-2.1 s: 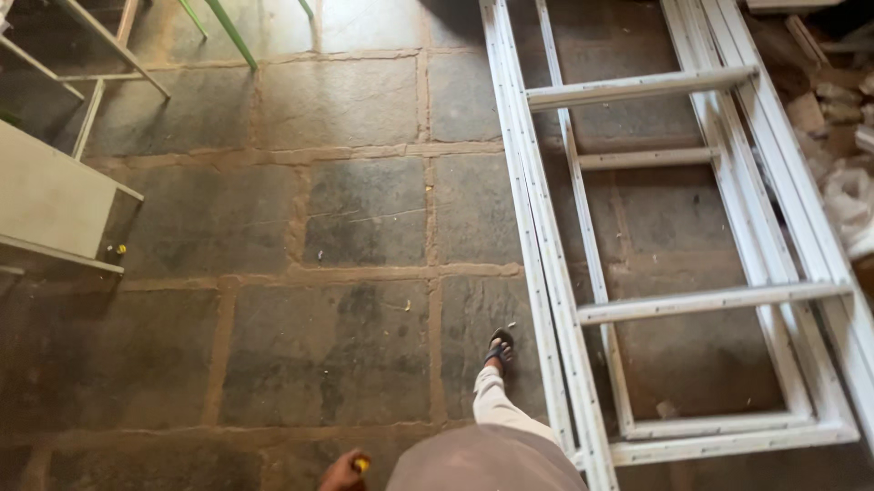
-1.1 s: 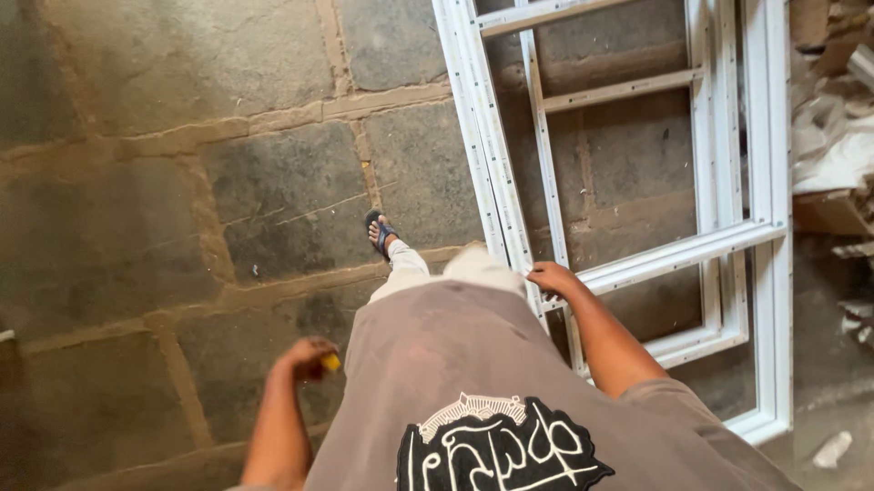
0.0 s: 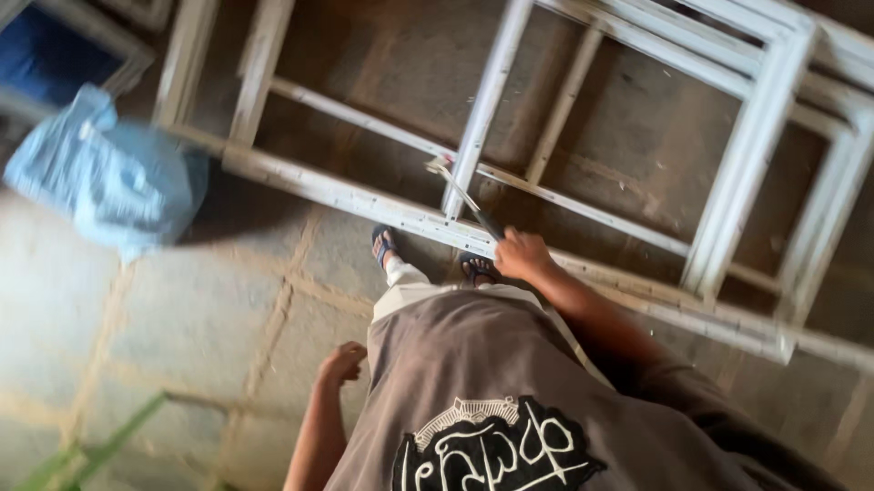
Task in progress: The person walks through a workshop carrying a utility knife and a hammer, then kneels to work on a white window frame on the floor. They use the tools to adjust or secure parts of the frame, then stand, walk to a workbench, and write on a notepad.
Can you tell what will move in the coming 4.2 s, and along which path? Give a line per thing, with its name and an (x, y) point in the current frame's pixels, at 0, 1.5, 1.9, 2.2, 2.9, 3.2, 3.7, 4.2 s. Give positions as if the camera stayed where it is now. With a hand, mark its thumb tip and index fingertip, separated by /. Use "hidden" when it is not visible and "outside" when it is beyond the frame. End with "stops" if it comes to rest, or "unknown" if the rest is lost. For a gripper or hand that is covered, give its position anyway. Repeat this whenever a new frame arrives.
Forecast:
yellow-handled chisel: hidden hidden (735, 393) outside (782, 476) outside outside outside
small hammer with black grip and red tip: (471, 205) outside outside outside outside outside outside outside
left hand: (379, 340)/(377, 342) (471, 353)/(458, 346) (729, 401)/(733, 383) outside outside/(767, 484) outside outside outside
right hand: (483, 250)/(494, 249) outside outside outside outside outside outside outside

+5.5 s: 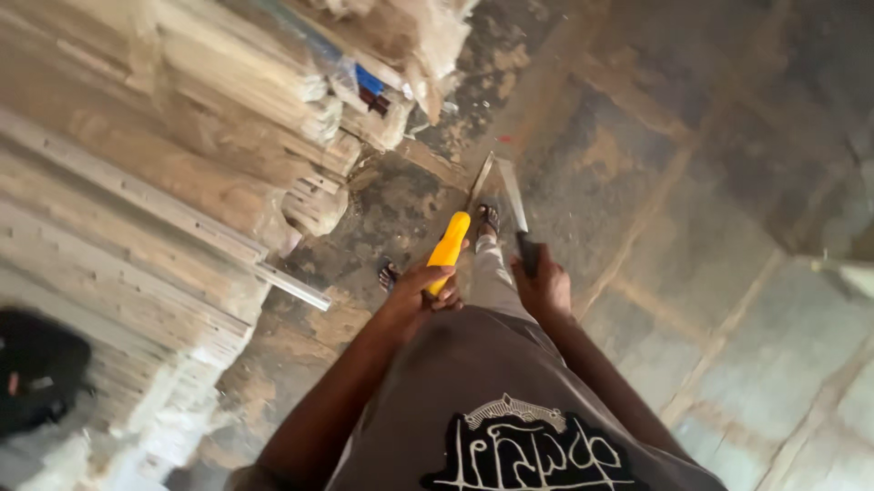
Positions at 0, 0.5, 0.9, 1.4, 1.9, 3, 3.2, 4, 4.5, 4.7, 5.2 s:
yellow-handled chisel: (457, 226) (399, 260) (429, 478) (508, 441) (572, 411) (405, 455) (402, 457) outside outside outside outside
small hammer with black grip and red tip: (519, 211) (493, 131) (449, 172) (398, 422) (421, 463) outside outside outside outside outside outside
left hand: (443, 268)/(456, 258) (429, 252)/(425, 253) (444, 446)/(420, 451) (568, 421)/(551, 412) (586, 490)/outside outside outside outside outside outside outside
right hand: (509, 258)/(526, 252) (518, 161)/(523, 149) (428, 217)/(441, 212) (418, 384)/(398, 359) (422, 419)/(426, 400) outside outside outside outside outside outside

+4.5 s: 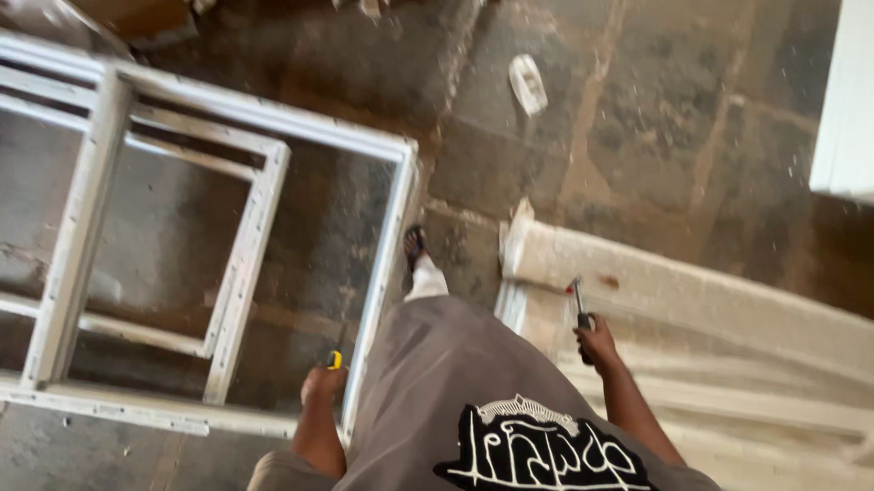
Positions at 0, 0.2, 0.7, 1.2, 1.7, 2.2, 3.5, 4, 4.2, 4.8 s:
yellow-handled chisel: (335, 359) (335, 281) (353, 119) (223, 10) outside outside stops
small hammer with black grip and red tip: (582, 314) (570, 243) outside outside outside outside stops
left hand: (361, 345)/(345, 355) (355, 249)/(337, 273) (375, 19)/(379, 22) outside outside outside outside outside outside outside
right hand: (566, 318)/(580, 299) (560, 259)/(575, 242) outside outside outside outside outside outside outside outside

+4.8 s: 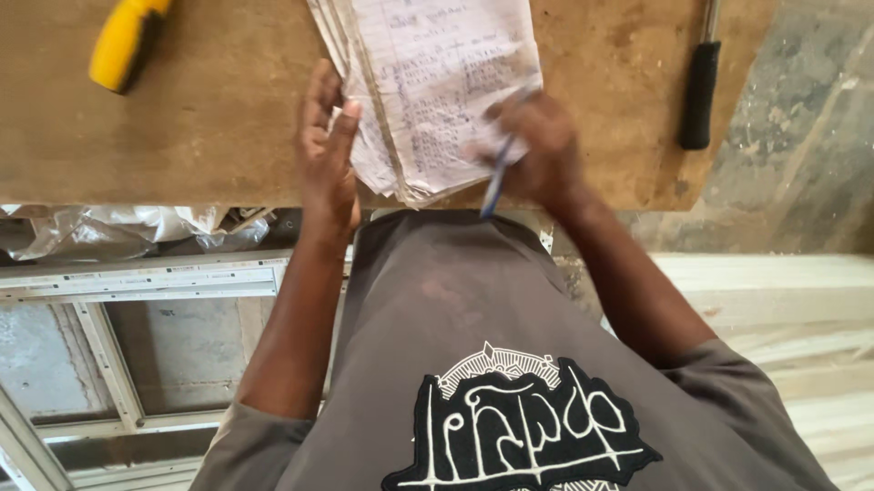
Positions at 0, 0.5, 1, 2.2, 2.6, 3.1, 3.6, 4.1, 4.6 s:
blue ballpoint pen: (503, 157) (468, 163) (687, 133) (686, 107) (687, 93) (682, 90) (680, 57) outside outside
worn lined notebook: (437, 95) (434, 82) (527, 77) (572, 75) (563, 87) stops
left hand: (355, 104)/(326, 64) (353, 116)/(343, 91) (422, 181)/(422, 160) (390, 193)/(398, 190) (394, 193)/(397, 190) (393, 199)/(391, 190) (392, 202)/(375, 190) stops
right hand: (470, 141)/(501, 120) (446, 155)/(451, 147) (683, 85)/(678, 90) (641, 91)/(672, 83) (640, 88)/(669, 77) (641, 89)/(671, 80) (643, 25)/(643, 25) outside outside

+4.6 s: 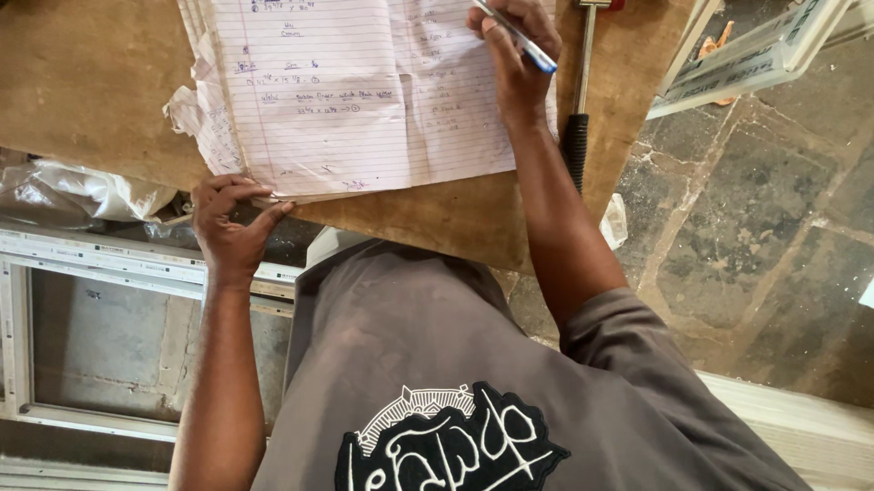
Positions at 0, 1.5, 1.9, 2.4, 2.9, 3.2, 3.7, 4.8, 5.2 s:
blue ballpoint pen: (513, 33) (519, 18) (537, 24) (516, 17) (508, 29) (499, 30) hidden (551, 119) (433, 204)
left hand: (292, 206)/(267, 191) (295, 201)/(269, 187) (291, 201)/(266, 187) (293, 198)/(268, 182) (296, 198)/(270, 182) (296, 197)/(270, 181) (295, 192)/(269, 175) (273, 194)/(245, 183) (275, 210)/(263, 202)
right hand: (491, 20)/(492, 6) (511, 0)/(505, 3) (511, 15)/(511, 10) (519, 7)/(511, 17) (517, 13)/(510, 27) (520, 7)/(517, 26) outside/(535, 19) (535, 116)/(533, 97) (412, 195)/(413, 181)

